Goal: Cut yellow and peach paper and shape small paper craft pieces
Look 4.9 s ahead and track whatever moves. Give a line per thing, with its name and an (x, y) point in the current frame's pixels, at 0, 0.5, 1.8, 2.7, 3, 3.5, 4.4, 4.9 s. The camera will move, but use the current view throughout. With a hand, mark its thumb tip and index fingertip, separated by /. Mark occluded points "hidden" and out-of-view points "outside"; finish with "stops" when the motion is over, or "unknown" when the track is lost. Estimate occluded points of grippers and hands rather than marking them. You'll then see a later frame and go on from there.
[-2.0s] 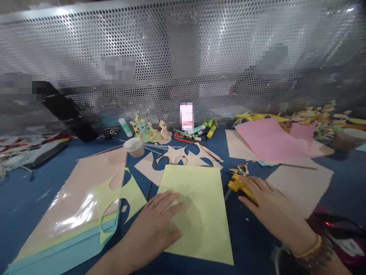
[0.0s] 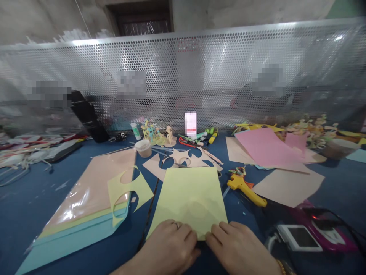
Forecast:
yellow paper sheet: (190, 202) (199, 206) (198, 204) (198, 206) (198, 206) (198, 207) (198, 211) (198, 212)
left hand: (191, 243)/(189, 245) (182, 244)/(182, 253) outside/(213, 251) outside/(209, 250) outside/(210, 251) (208, 269)/(208, 243) (172, 252)/(173, 259) outside
right hand: (212, 240)/(212, 247) (225, 246)/(229, 256) (223, 240)/(224, 246) (223, 238)/(221, 247) (221, 241)/(220, 249) (220, 245)/(220, 254) (220, 251)/(220, 260) (221, 250)/(221, 260)

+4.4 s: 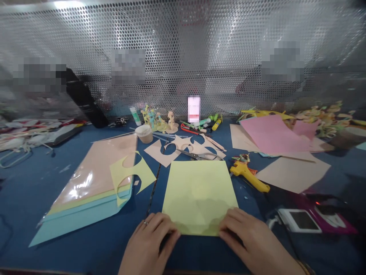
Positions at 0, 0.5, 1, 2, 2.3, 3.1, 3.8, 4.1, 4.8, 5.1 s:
left hand: (174, 230)/(175, 236) outside/(215, 251) outside/(213, 241) outside/(209, 235) outside/(206, 230) outside/(203, 229) outside/(202, 229) outside/(202, 229) outside/(201, 229) outside/(201, 230)
right hand: (221, 230)/(220, 237) (221, 229)/(221, 237) (224, 232)/(221, 239) (232, 253)/(212, 238) (225, 236)/(210, 222) (219, 246)/(209, 228) (219, 246)/(208, 226) (218, 247)/(208, 226) (215, 250)/(207, 228) (215, 251)/(207, 228)

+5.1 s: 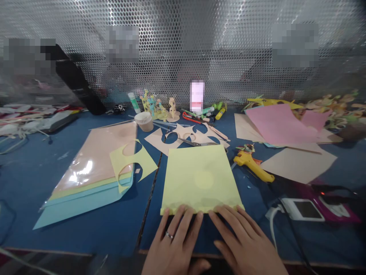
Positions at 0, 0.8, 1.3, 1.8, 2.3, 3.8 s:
left hand: (213, 261)/(203, 216) (213, 261)/(202, 216) (215, 259)/(204, 217) (213, 259)/(204, 215) (186, 255)/(179, 217) (168, 210)/(169, 191)
right hand: (218, 236)/(209, 215) (219, 237)/(210, 215) (218, 237)/(208, 215) (217, 236)/(209, 216) (239, 234)/(229, 213) (234, 200)/(227, 181)

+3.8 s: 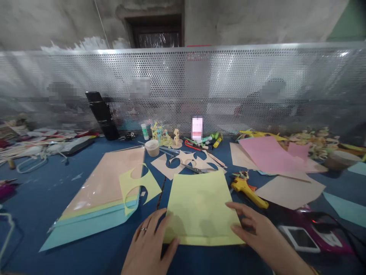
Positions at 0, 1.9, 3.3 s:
yellow paper sheet: (201, 208) hidden (177, 157)
metal scissors: (196, 170) (196, 170) (222, 169)
right hand: (233, 224)/(226, 206) (250, 196)/(245, 187) (205, 180)/(215, 182)

